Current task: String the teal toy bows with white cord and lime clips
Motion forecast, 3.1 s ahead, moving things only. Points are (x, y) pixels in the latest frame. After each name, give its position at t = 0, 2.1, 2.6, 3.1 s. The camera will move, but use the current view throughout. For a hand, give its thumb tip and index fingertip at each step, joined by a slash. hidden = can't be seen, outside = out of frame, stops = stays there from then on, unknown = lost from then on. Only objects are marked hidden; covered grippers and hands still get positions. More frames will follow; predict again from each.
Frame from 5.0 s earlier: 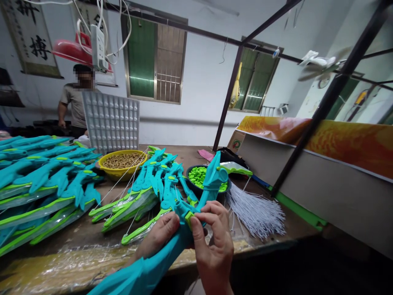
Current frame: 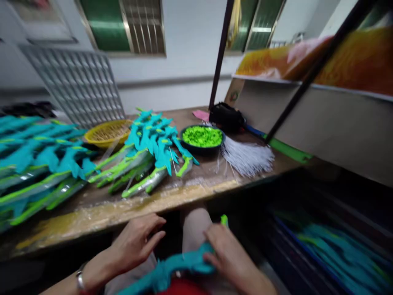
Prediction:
teal toy bow with lime limbs: hidden (50, 289) (171, 257) (193, 262)
white cord: hidden (193, 210) (246, 231) (321, 274)
left hand: (162, 232)/(165, 225) (192, 209)/(197, 225) (201, 258)/(207, 239) (232, 209)/(232, 215)

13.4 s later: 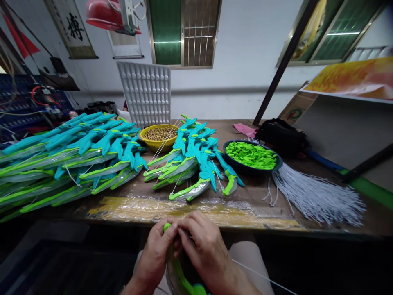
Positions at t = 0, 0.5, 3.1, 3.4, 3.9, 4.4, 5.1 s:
teal toy bow with lime limbs: (187, 285) (190, 282) (165, 245) (175, 266) (183, 272) (184, 276) (174, 263)
white cord: (258, 275) (256, 267) hidden (237, 258) (252, 264) (255, 268) (190, 241)
left hand: (177, 222)/(179, 233) (177, 220)/(178, 233) (175, 224)/(174, 231) (177, 223)/(176, 229) (178, 224)/(177, 229) (178, 225)/(175, 233) (181, 230)/(178, 235)
right hand: (182, 229)/(176, 231) (187, 228)/(184, 232) (181, 228)/(179, 236) (184, 229)/(179, 229) (184, 225)/(178, 231) (184, 229)/(183, 239) (189, 229)/(189, 240)

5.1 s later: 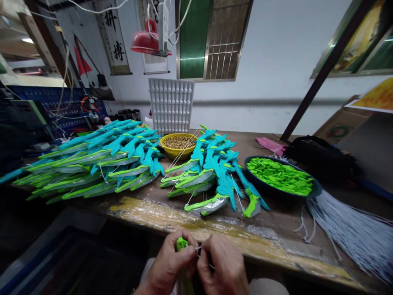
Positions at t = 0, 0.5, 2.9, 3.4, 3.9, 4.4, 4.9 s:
teal toy bow with lime limbs: (187, 280) outside hidden outside (292, 288) (288, 242) (295, 240)
white cord: (206, 261) outside hidden (215, 256) (235, 243) (232, 187) (215, 160)
small lime clip: hidden hidden hidden (304, 198) outside (358, 294) (322, 266)
right hand: (206, 246)/(204, 259) (205, 243)/(207, 256) (264, 164)/(268, 162) (296, 184)/(298, 189) outside outside/(351, 289) (338, 267)/(327, 263)

